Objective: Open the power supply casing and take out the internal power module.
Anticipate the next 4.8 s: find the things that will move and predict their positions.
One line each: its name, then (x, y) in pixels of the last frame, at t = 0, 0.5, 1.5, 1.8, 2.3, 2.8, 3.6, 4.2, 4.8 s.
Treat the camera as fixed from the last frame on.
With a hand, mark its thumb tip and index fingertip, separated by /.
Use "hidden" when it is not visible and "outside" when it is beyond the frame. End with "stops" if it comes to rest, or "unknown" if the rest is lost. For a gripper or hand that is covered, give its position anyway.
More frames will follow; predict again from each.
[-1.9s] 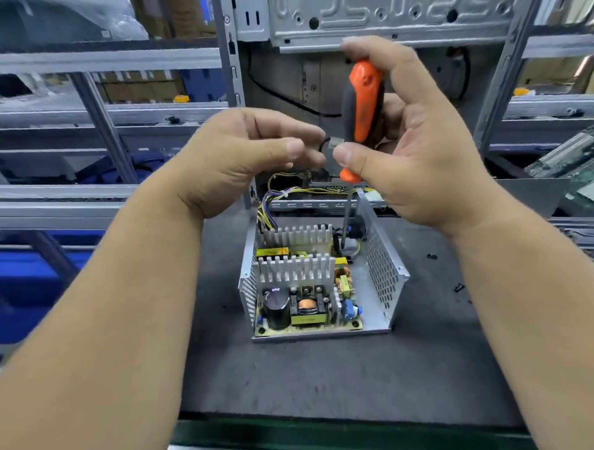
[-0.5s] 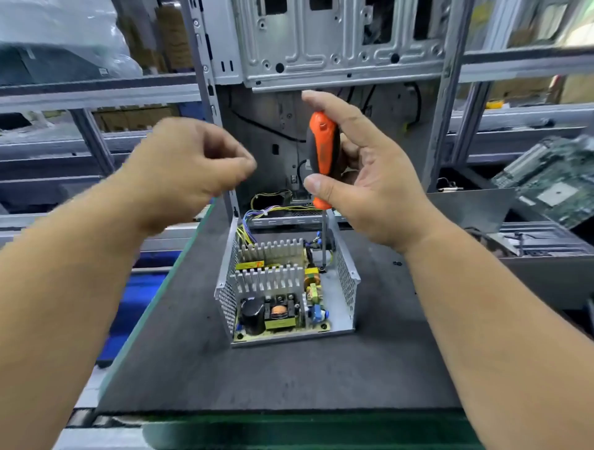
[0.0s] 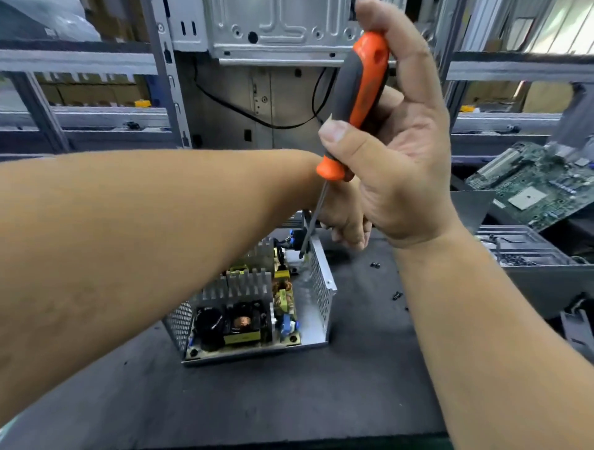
orange and black screwdriver: (306, 155) (314, 147) (294, 172) (295, 169) (285, 172) (285, 170) (290, 172) (289, 169) (285, 174)

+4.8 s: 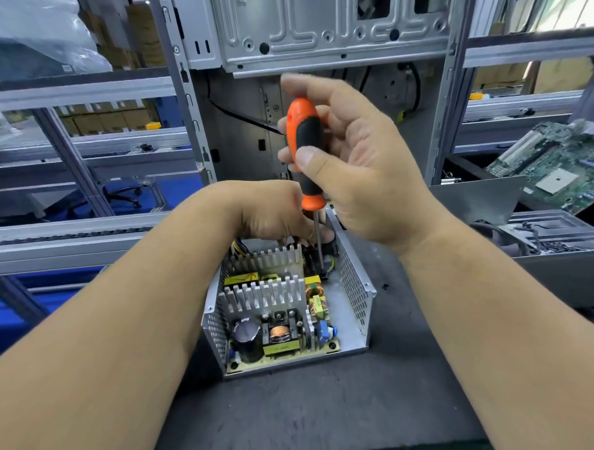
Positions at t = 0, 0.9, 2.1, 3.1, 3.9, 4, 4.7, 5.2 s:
left hand: (339, 242)/(316, 239) (316, 244)/(329, 242) (306, 251)/(303, 245) (317, 241)/(308, 230) (318, 241)/(305, 226) (317, 240)/(302, 226) (315, 242)/(316, 237) (314, 243)/(311, 243)
right hand: (304, 160)/(288, 95) (286, 164)/(277, 98) (297, 156)/(286, 100) (278, 161)/(288, 99) (300, 157)/(291, 106) (306, 156)/(292, 105) (295, 141)/(305, 101) (313, 140)/(307, 99)

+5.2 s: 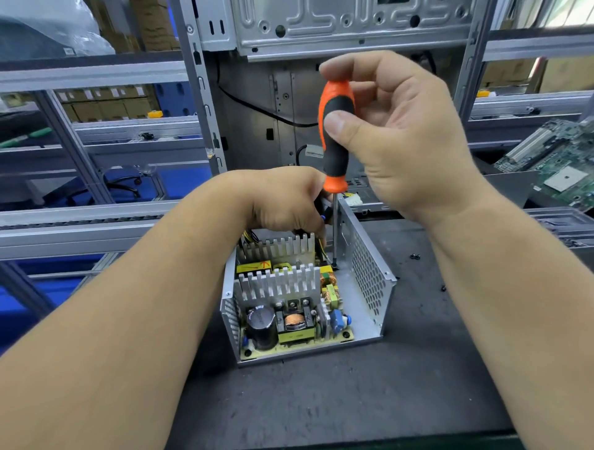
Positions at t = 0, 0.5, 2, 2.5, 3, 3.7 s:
left hand: (325, 233)/(322, 232) (323, 235)/(326, 230) (322, 236)/(327, 220) (320, 236)/(334, 223) (319, 237)/(329, 226) (320, 236)/(326, 223)
right hand: (331, 126)/(326, 83) (344, 116)/(336, 85) (317, 118)/(327, 83) (316, 114)/(332, 79) (321, 119)/(339, 84) (322, 114)/(328, 85)

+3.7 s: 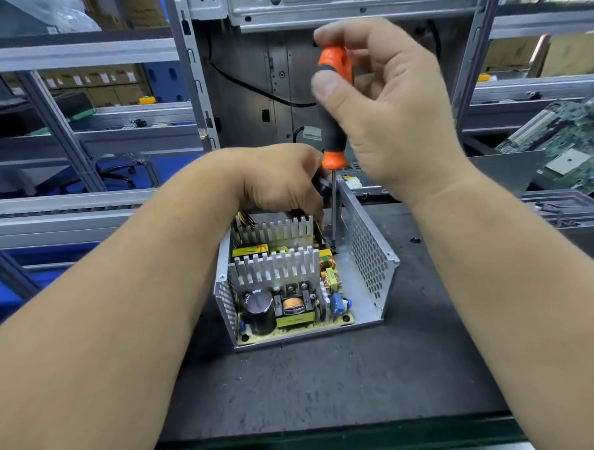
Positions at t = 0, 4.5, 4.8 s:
orange and black screwdriver: (334, 136) hidden (549, 59)

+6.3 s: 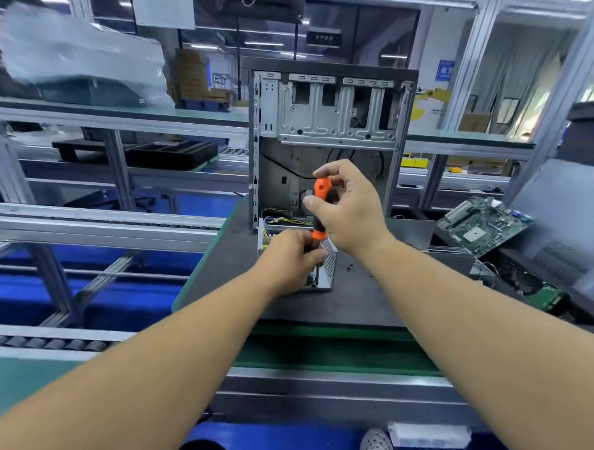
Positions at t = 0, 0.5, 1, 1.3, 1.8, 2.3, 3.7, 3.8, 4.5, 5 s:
orange and black screwdriver: (319, 225) (318, 224) (321, 224) (320, 224) (319, 225) (318, 226) (333, 227) (334, 225) (335, 182) (289, 213)
left hand: (323, 251)/(320, 258) (319, 250)/(317, 260) (326, 249)/(311, 259) (323, 248)/(325, 250) (323, 242)/(321, 250) (333, 244)/(309, 248) (306, 262)/(315, 257) (311, 266)/(317, 258) (292, 274)/(308, 266) (293, 235)/(290, 239)
right hand: (309, 200)/(316, 180) (302, 195)/(318, 177) (297, 196)/(314, 199) (325, 197)/(311, 208) (319, 202)/(312, 208) (308, 203)/(319, 201) (335, 206)/(328, 206) (337, 204)/(330, 204) (334, 158)/(332, 154) (283, 192)/(281, 186)

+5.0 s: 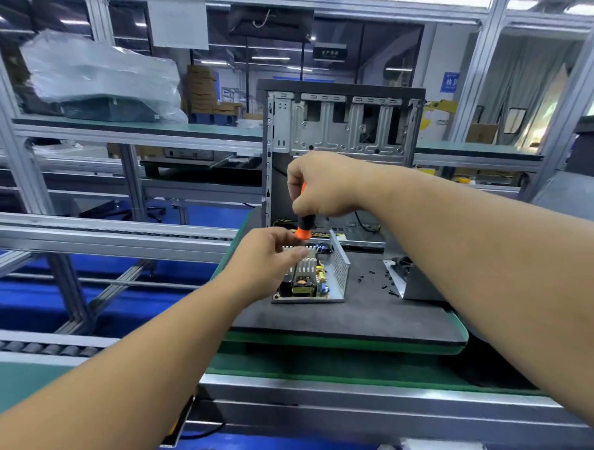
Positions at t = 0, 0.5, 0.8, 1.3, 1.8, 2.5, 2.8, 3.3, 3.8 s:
orange and black screwdriver: (303, 227) (287, 239) (282, 241) stops
left hand: (307, 248)/(304, 252) (294, 254)/(287, 256) (288, 257)/(281, 261) (288, 254)/(280, 258) (288, 255)/(282, 263) (296, 256)/(280, 258) (296, 255)/(282, 258) (295, 257)/(277, 258) (294, 257)/(269, 255)
right hand: (298, 208)/(296, 202) (282, 221)/(278, 213) (277, 224)/(273, 218) (276, 221)/(273, 216) (266, 215)/(285, 216) (258, 203)/(286, 206) (263, 214)/(265, 215) (257, 217)/(273, 215) (257, 214)/(269, 210)

